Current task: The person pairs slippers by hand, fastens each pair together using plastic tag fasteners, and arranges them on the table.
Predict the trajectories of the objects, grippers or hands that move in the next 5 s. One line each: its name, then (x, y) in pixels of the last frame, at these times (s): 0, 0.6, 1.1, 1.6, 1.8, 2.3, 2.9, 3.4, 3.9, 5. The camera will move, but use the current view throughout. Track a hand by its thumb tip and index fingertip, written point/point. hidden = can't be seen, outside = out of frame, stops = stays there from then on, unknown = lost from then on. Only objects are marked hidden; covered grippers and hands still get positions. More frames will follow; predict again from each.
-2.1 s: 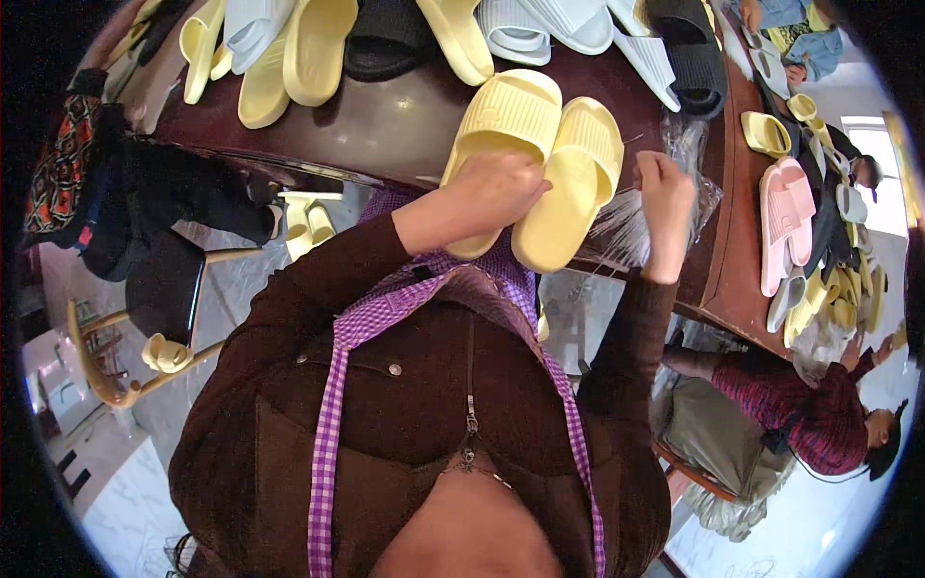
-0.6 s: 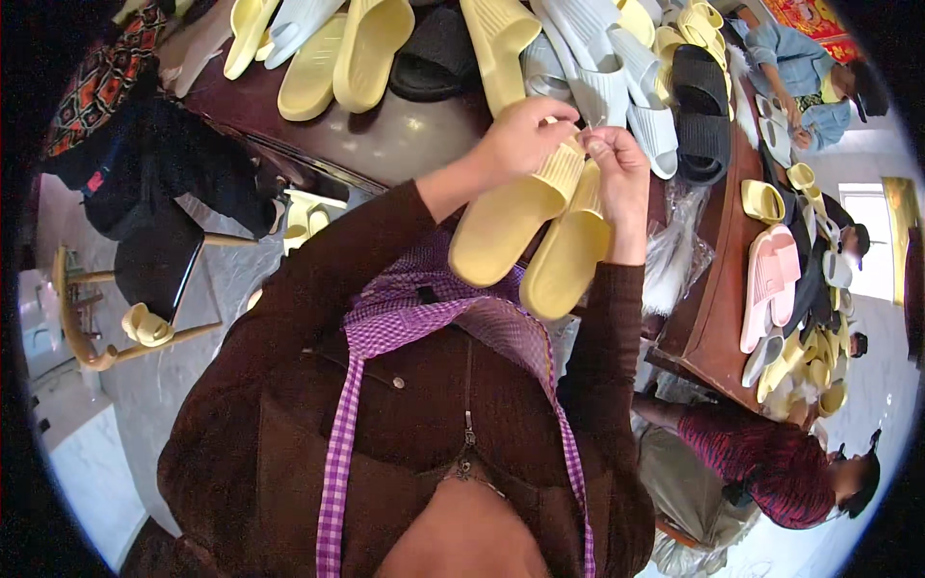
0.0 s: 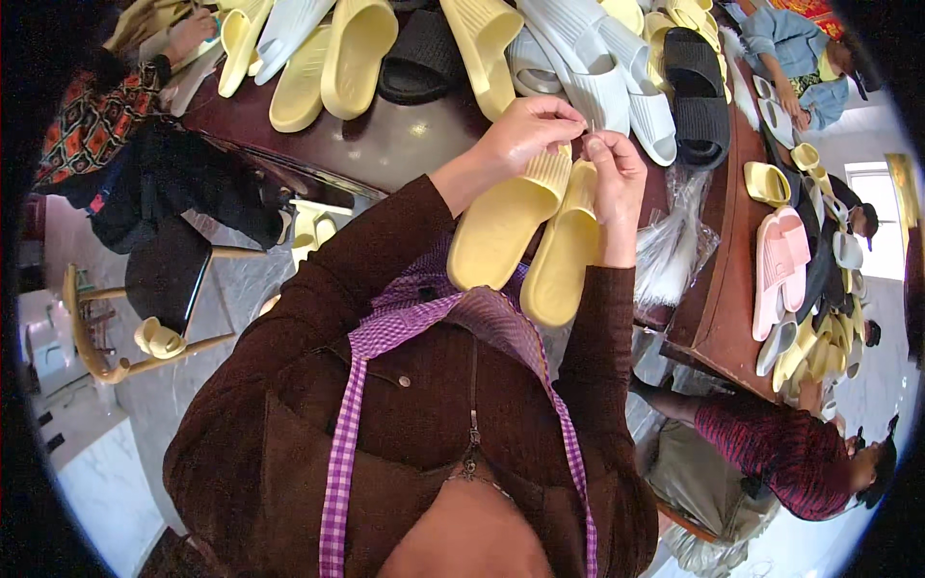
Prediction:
yellow ribbed slipper: (512, 210) (510, 215) (509, 216) (511, 213) (511, 219) (509, 217) (506, 222) (509, 204) (509, 204) (569, 220)
yellow ribbed slipper: (564, 249) (561, 248) (559, 250) (562, 248) (562, 253) (563, 254) (561, 254) (559, 260) (570, 232) (653, 224)
yellow slipper with size sticker: hidden hidden (545, 24) (545, 24) (545, 24) (545, 24) (545, 24) (511, 26) (500, 26) (507, 9)
clear plastic tag fastener: (587, 133) (586, 135) (585, 137) (585, 135) (584, 140) (582, 151) (581, 136) (577, 138) hidden hidden
left hand: (580, 125)/(583, 124) (581, 127)/(580, 127) (578, 130)/(578, 131) (578, 128)/(578, 128) (576, 130)/(576, 130) (576, 142)/(575, 143) (567, 143)/(564, 142) (504, 90)/(497, 85) (504, 88)/(502, 84) (499, 58)/(500, 51)
right hand: (591, 141)/(586, 139) (589, 145)/(586, 147) (588, 147)/(584, 150) (589, 144)/(586, 148) (590, 145)/(586, 151) (587, 154)/(583, 157) (592, 147)/(587, 151) (585, 152)/(580, 152) (566, 236)/(577, 228) (616, 235)/(621, 246)

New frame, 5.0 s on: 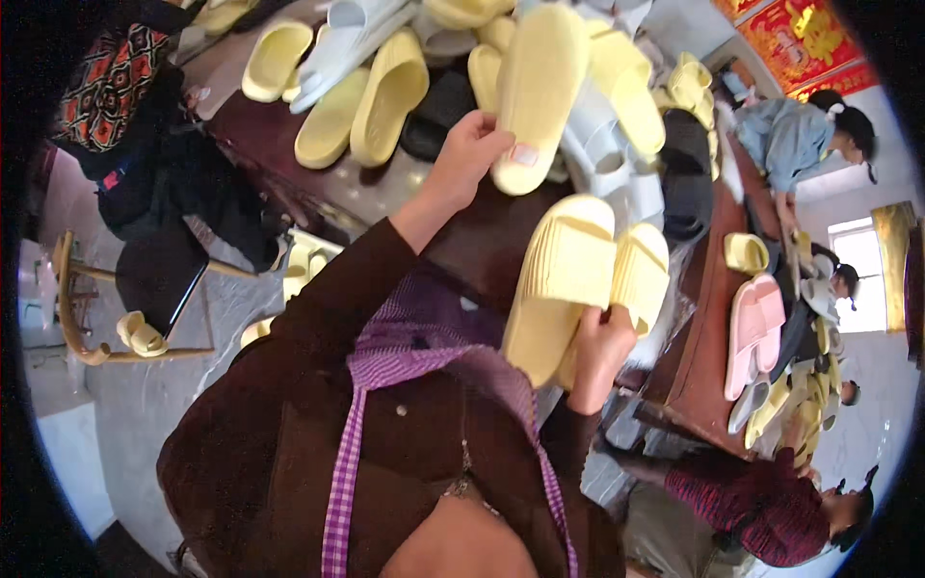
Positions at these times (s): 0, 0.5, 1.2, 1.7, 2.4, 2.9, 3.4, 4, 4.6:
yellow ribbed slipper: (559, 286) (600, 296) (586, 300) (601, 312) (778, 367) (778, 367) (778, 367) (778, 367) hidden
yellow ribbed slipper: (633, 293) (679, 279) (634, 289) (642, 305) (765, 296) stops
yellow slipper with size sticker: (538, 97) (749, 265) (615, 203) (543, 150) (536, 154) (559, 180) (548, 173) (844, 281) hidden
yellow ribbed slipper: (624, 90) (668, 149) (654, 183) (605, 189) (581, 204) (593, 249) (595, 244) (820, 315) hidden
dark yellow slipper: (484, 79) (484, 79) (484, 79) (484, 79) (484, 79) (484, 79) (484, 79) (484, 79) (500, 150)
left hand: (516, 131)/(517, 124) (660, 251)/(675, 231) (512, 225)/(516, 207) (450, 157)/(456, 150) (482, 171)/(484, 163) (538, 252)/(541, 224) (529, 253)/(539, 222) (417, 181)/(421, 163) (339, 54)/outside
right hand: (599, 302)/(602, 312) (644, 268)/(647, 272) (605, 298)/(613, 308) (617, 318)/(622, 325) (602, 246)/(606, 231) (568, 221)/(564, 202) (552, 202)/(556, 186) (840, 301)/(845, 306) (542, 199)/(551, 175)

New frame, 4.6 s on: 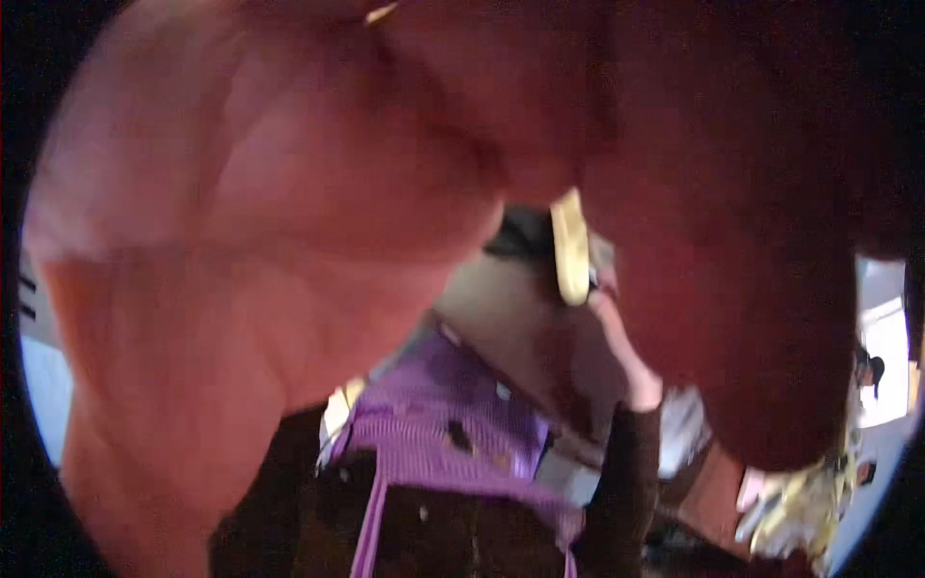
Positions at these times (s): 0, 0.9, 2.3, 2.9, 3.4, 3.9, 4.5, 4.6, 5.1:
dark yellow slipper: (571, 246) (592, 256) (516, 270) (504, 278) (509, 276) (526, 276) (519, 234) (539, 216) (580, 218)
light grey ribbed slipper: (654, 226) (654, 226) (654, 226) (654, 226) (655, 231) (666, 236) (570, 383) (598, 393) (582, 394)
light grey ribbed slipper: (663, 302) (663, 302) (663, 302) (663, 302) (645, 312) (666, 304) (665, 330) (631, 309) (619, 304)
left hand: (494, 172)/(524, 10) (488, 277)/(504, 208) (499, 295)/(508, 272) (502, 296)/(512, 271) (503, 302)/(509, 274) (495, 278)/(506, 252) (489, 223)/(496, 199) (505, 201)/(507, 178) (564, 229)/(562, 199)
right hand: (601, 299)/(613, 276) (567, 329)/(588, 300) (595, 178)/(600, 164) (492, 232)/(481, 202) (650, 291)/(685, 262) (653, 305)/(675, 298) (661, 387)/(665, 374) (666, 367)/(666, 348) (607, 457)/(630, 435)

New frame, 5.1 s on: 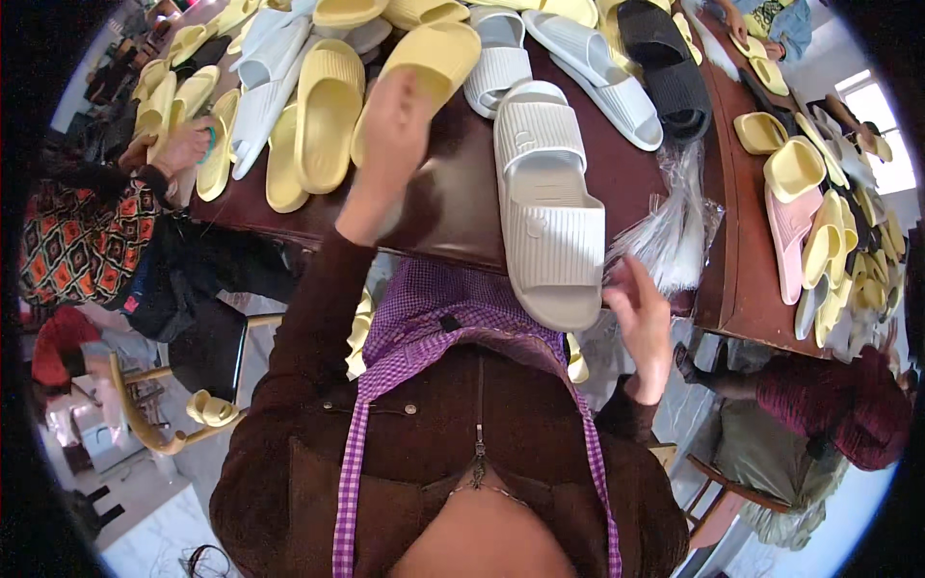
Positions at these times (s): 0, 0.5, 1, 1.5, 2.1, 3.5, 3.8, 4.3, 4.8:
dark yellow slipper: (423, 79) (422, 147) stops
light grey ribbed slipper: (555, 238) (566, 250) (654, 304) (598, 219) stops
light grey ribbed slipper: (538, 133) (538, 129) (473, 141) (504, 186) (514, 185) stops
clear plastic tag fastener: hidden hidden hidden hidden hidden hidden (661, 329) (600, 220) (611, 171)
left hand: (428, 97)/(412, 73) (497, 104)/(509, 114) (446, 49)/(456, 55) (503, 95)/(493, 79) (526, 242)/(541, 211) (651, 290)/(663, 283) (613, 317)/(629, 307) (500, 285)/(489, 292) (546, 277)/(534, 284)
right hand: (612, 292)/(625, 259) (615, 317)/(626, 279) (749, 304)/(750, 285) (628, 95)/(635, 72) (670, 280)/(674, 270) (698, 468)/(698, 458) (710, 387)/(709, 388) (608, 224)/(610, 212) (635, 220)/(635, 205)

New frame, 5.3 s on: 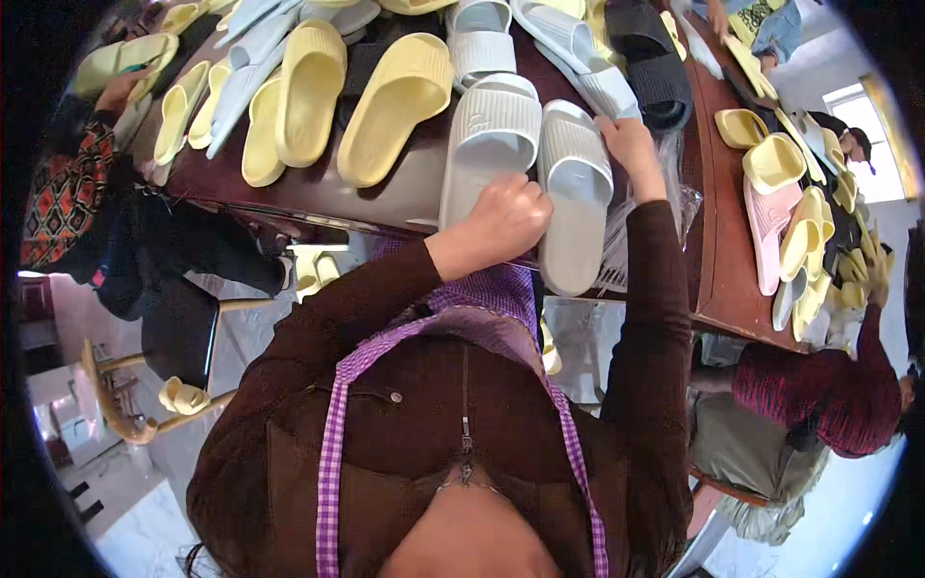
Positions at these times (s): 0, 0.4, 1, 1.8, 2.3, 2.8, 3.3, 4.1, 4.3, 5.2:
light grey ribbed slipper: (574, 195) (574, 195) (574, 195) (565, 218) (552, 234) (547, 241) (549, 238) (546, 241) (546, 247) (565, 242)
light grey ribbed slipper: (490, 152) (488, 160) (483, 186) (495, 177) (489, 209) (490, 221) (491, 218) (490, 221) (489, 226) (483, 236)
clear plastic tag fastener: (597, 123) (578, 93) (584, 99) (592, 109) (577, 127) (580, 133) (574, 135) (573, 138) (574, 139) hidden
left hand: (539, 217)/(532, 215) (515, 177)/(516, 172) (519, 172)/(524, 162) (583, 115)/(584, 85) (581, 134)/(582, 127) (570, 126)/(571, 130) (569, 129)/(573, 134) (567, 130)/(571, 138) (569, 135)/(572, 140) (535, 193)/(546, 169)
right hand: (602, 122)/(611, 127) (583, 98)/(588, 95) (554, 75)/(540, 71) (595, 113)/(593, 108) (590, 125)/(586, 122) (590, 138)/(591, 130) (580, 143)/(581, 138) (577, 143)/(576, 140) (578, 146)/(578, 143) (583, 236)/(590, 230)

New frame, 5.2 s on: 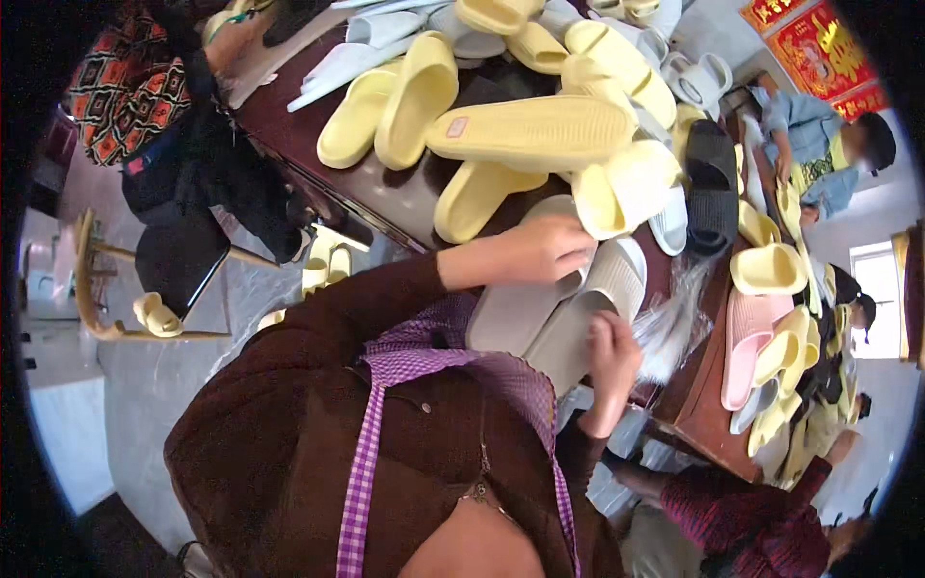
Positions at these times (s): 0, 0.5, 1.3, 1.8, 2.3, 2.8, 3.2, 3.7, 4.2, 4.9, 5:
light grey ribbed slipper: (590, 315) (614, 283) (832, 349) (798, 373) (798, 373) (798, 373) (798, 373) (798, 373) (798, 373) hidden hidden
light grey ribbed slipper: (523, 286) (537, 263) (793, 335) (784, 332) stops
pale yellow slipper with bear emblem: (530, 133) (530, 133) (568, 98) (568, 103) (588, 91) (593, 220) (562, 239) (556, 230) (585, 224) (821, 279) (825, 285)
pale yellow slipper with size sticker: (626, 188) (626, 188) (626, 188) (594, 211) (608, 224) (663, 305) (650, 307) (651, 292) (661, 278) (848, 281) (849, 286)
left hand: (581, 265)/(596, 248) (532, 208)/(547, 170) (511, 128)/(536, 87) (518, 102)/(528, 76) (561, 84)/(572, 67) (576, 224)/(589, 203) (528, 234)/(550, 232) (515, 217)/(554, 243) (561, 240)/(573, 207) (578, 260)/(589, 212) (548, 249)/(557, 202)
right hand: (605, 315)/(611, 312) (582, 275)/(588, 288) (818, 343)/(831, 342) (620, 231)/(634, 199) (622, 252)/(633, 227) (620, 305)/(593, 281) (615, 313)/(578, 291) (615, 306)/(567, 285) (602, 293)/(584, 275) (830, 317)/(823, 301) (844, 328)/(834, 317)

